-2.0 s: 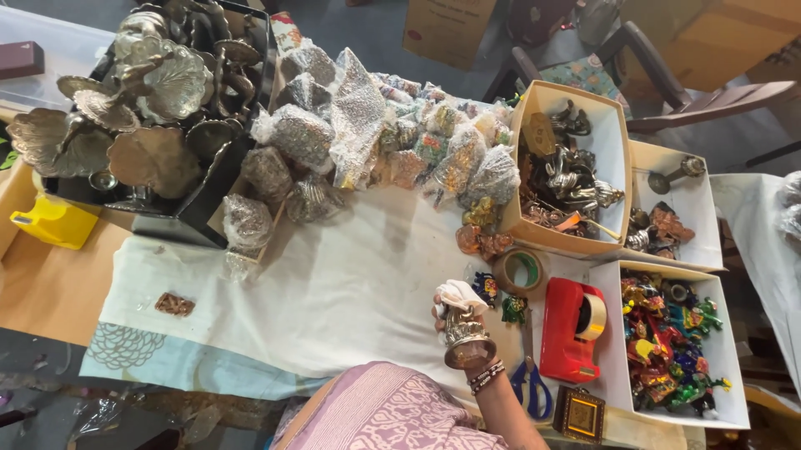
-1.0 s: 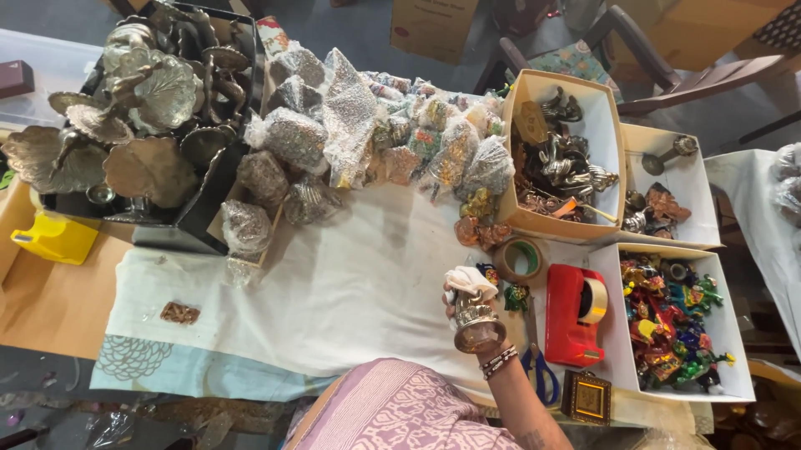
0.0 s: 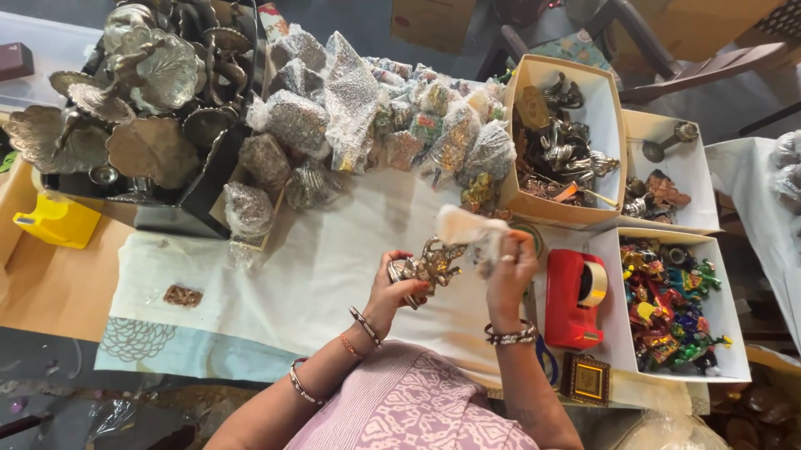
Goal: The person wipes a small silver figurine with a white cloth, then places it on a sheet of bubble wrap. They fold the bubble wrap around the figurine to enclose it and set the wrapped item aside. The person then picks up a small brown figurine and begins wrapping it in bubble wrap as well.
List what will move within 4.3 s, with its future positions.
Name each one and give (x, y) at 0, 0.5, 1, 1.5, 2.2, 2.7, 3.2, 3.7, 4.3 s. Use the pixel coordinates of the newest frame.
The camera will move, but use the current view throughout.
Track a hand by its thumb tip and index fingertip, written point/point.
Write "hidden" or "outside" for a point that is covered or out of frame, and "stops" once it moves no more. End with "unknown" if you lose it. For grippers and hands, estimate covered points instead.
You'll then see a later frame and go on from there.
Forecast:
small silver figurine: (425, 265) (436, 286) (400, 262) (397, 265) (388, 261) (398, 268) (418, 284) (406, 280) (412, 282)
white cloth: (467, 228) (448, 254) (520, 258) (443, 285) (446, 295) (465, 248) (456, 244) (436, 264) (455, 251)
left hand: (423, 284)/(411, 256) (429, 305)/(414, 275) (390, 274)/(382, 257) (385, 275)/(379, 258) (377, 272)/(385, 270) (389, 278)/(381, 263) (403, 299)/(394, 280) stops
right hand: (502, 236)/(494, 233) (474, 237)/(459, 240) (542, 243)/(553, 246) (444, 310)/(425, 288) (445, 324)/(437, 287) (456, 262)/(450, 250) (456, 254)/(448, 243) (438, 271)/(435, 252) (457, 257)/(452, 238)

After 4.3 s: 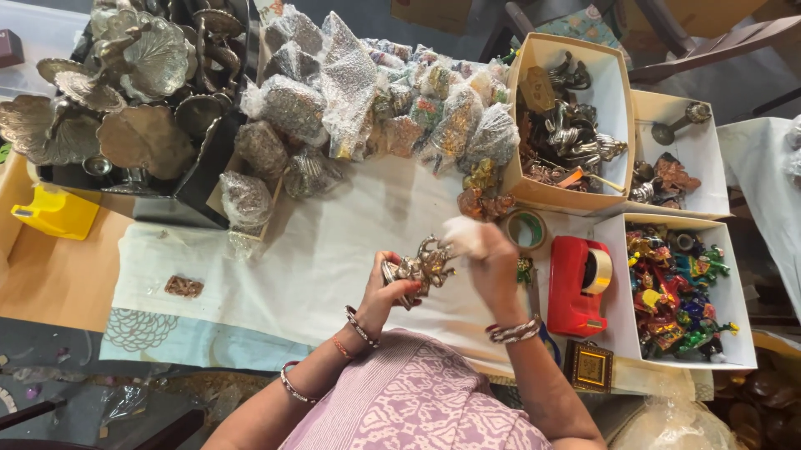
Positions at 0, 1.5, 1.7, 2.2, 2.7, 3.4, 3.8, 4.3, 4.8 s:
small silver figurine: (419, 267) (423, 272) (413, 265) (420, 268) (405, 258) (398, 252) (395, 258) (385, 254) (391, 261)
white cloth: (464, 236) (442, 250) (424, 264) (447, 255) (454, 261) (426, 271) (420, 272) (423, 268) (421, 277)
left hand: (410, 281)/(400, 262) (446, 310)/(427, 266) (437, 305)/(419, 270) (436, 308)/(425, 268) (417, 281)/(414, 256) (392, 257)/(408, 248) (389, 257)/(395, 245) (375, 243)/(381, 241) (380, 247)/(391, 239)
right hand: (466, 242)/(461, 223) (440, 254)/(442, 239) (437, 276)/(431, 263) (462, 266)/(441, 251) (457, 266)/(451, 249) (430, 295)/(427, 276) (402, 302)/(412, 268) (423, 286)/(425, 273) (424, 273)/(419, 263)

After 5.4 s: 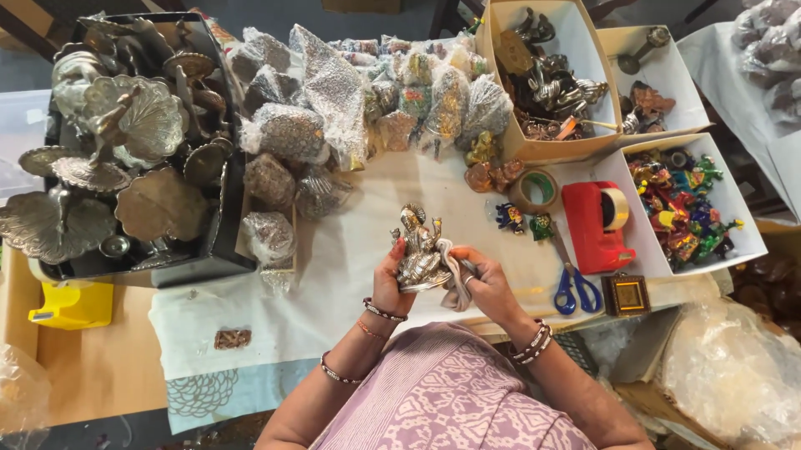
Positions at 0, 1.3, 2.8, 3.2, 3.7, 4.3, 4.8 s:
small silver figurine: (421, 251) (424, 258) (409, 255) (410, 260) (411, 266) (416, 257) (411, 239)
white cloth: (456, 276) (438, 307) (431, 276) (439, 285) (432, 295) (438, 285) (441, 267)
left hand: (398, 240)/(423, 233) (405, 242)/(433, 236) (417, 244)/(415, 238) (415, 248)/(421, 224) (415, 260)/(412, 239) (409, 240)/(411, 233) (426, 249)/(420, 231)
right hand: (459, 274)/(446, 259) (437, 296)/(429, 274) (431, 282)/(434, 268) (431, 289)/(426, 280) (418, 303)/(413, 289) (436, 281)/(434, 264) (447, 274)/(441, 254)

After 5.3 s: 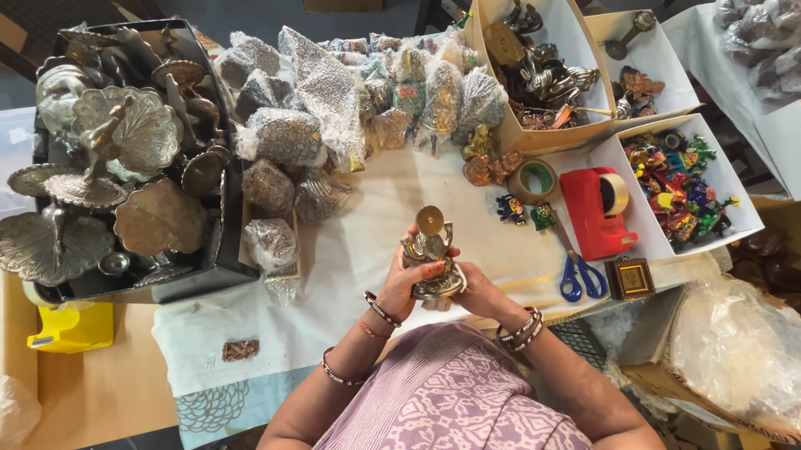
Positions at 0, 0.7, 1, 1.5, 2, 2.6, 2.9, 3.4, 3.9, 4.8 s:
left hand: (439, 263)/(435, 228) (430, 255)/(432, 235) (428, 240)/(426, 235) (428, 238)/(444, 232) (433, 255)/(431, 241) (431, 252)/(421, 229) (435, 261)/(434, 232) (419, 239)/(434, 247) (417, 244)/(422, 225) (431, 247)/(412, 222)
right hand: (440, 289)/(435, 285) (436, 296)/(429, 288) (459, 269)/(455, 248) (459, 275)/(453, 257) (447, 287)/(443, 279) (446, 274)/(444, 263) (443, 294)/(438, 286) (444, 290)/(440, 275) (457, 273)/(452, 251) (447, 275)/(443, 256)

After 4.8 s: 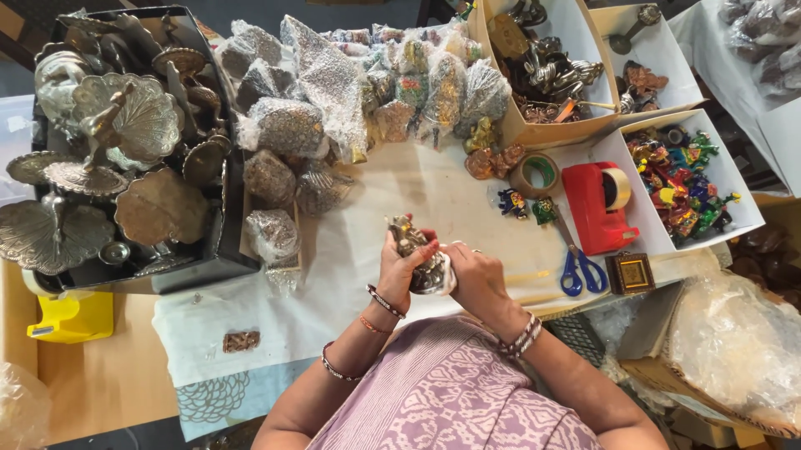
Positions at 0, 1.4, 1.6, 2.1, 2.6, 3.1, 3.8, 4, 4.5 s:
left hand: (429, 243)/(410, 217) (431, 254)/(424, 213) (430, 257)/(435, 215) (420, 236)/(419, 228) (414, 236)/(401, 206) (415, 229)/(416, 211) (435, 250)/(432, 214) (429, 243)/(423, 223) (402, 242)/(416, 228)
right hand: (444, 271)/(441, 252) (444, 270)/(442, 254) (440, 284)/(431, 271) (436, 279)/(431, 265) (449, 265)/(444, 241) (455, 269)/(447, 252) (454, 275)/(447, 252) (454, 268)/(453, 249) (438, 294)/(428, 285)

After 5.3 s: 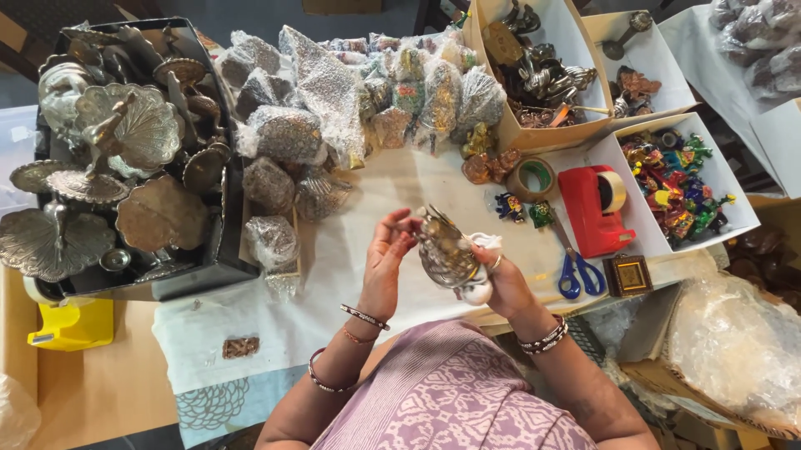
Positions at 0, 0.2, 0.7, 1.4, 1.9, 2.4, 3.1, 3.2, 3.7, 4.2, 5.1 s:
small silver figurine: (444, 250) (448, 260) (454, 260) (414, 230) (410, 211) stops
white cloth: (479, 275) (482, 280) (485, 289) (483, 263) (484, 266) (483, 266) (480, 261) (486, 261) (545, 204) (553, 216) (545, 214)
left hand: (403, 235)/(405, 209) (422, 243)/(440, 236) (422, 241)/(432, 230) (423, 239)/(413, 218) (418, 216)/(400, 200) (395, 263)/(381, 233) (390, 280)/(377, 249) (392, 280)/(379, 250) (387, 280)/(374, 254) (387, 278)/(374, 253) (421, 251)/(413, 240)
right hand: (478, 248)/(459, 246) (479, 249)/(455, 249) (477, 245)/(447, 243) (482, 245)/(473, 259) (480, 250)/(476, 262) (479, 251)/(475, 261) (482, 248)/(477, 257) (493, 243)/(487, 253) (547, 220)/(557, 190) (563, 242)/(568, 208) (781, 291)/(773, 289)

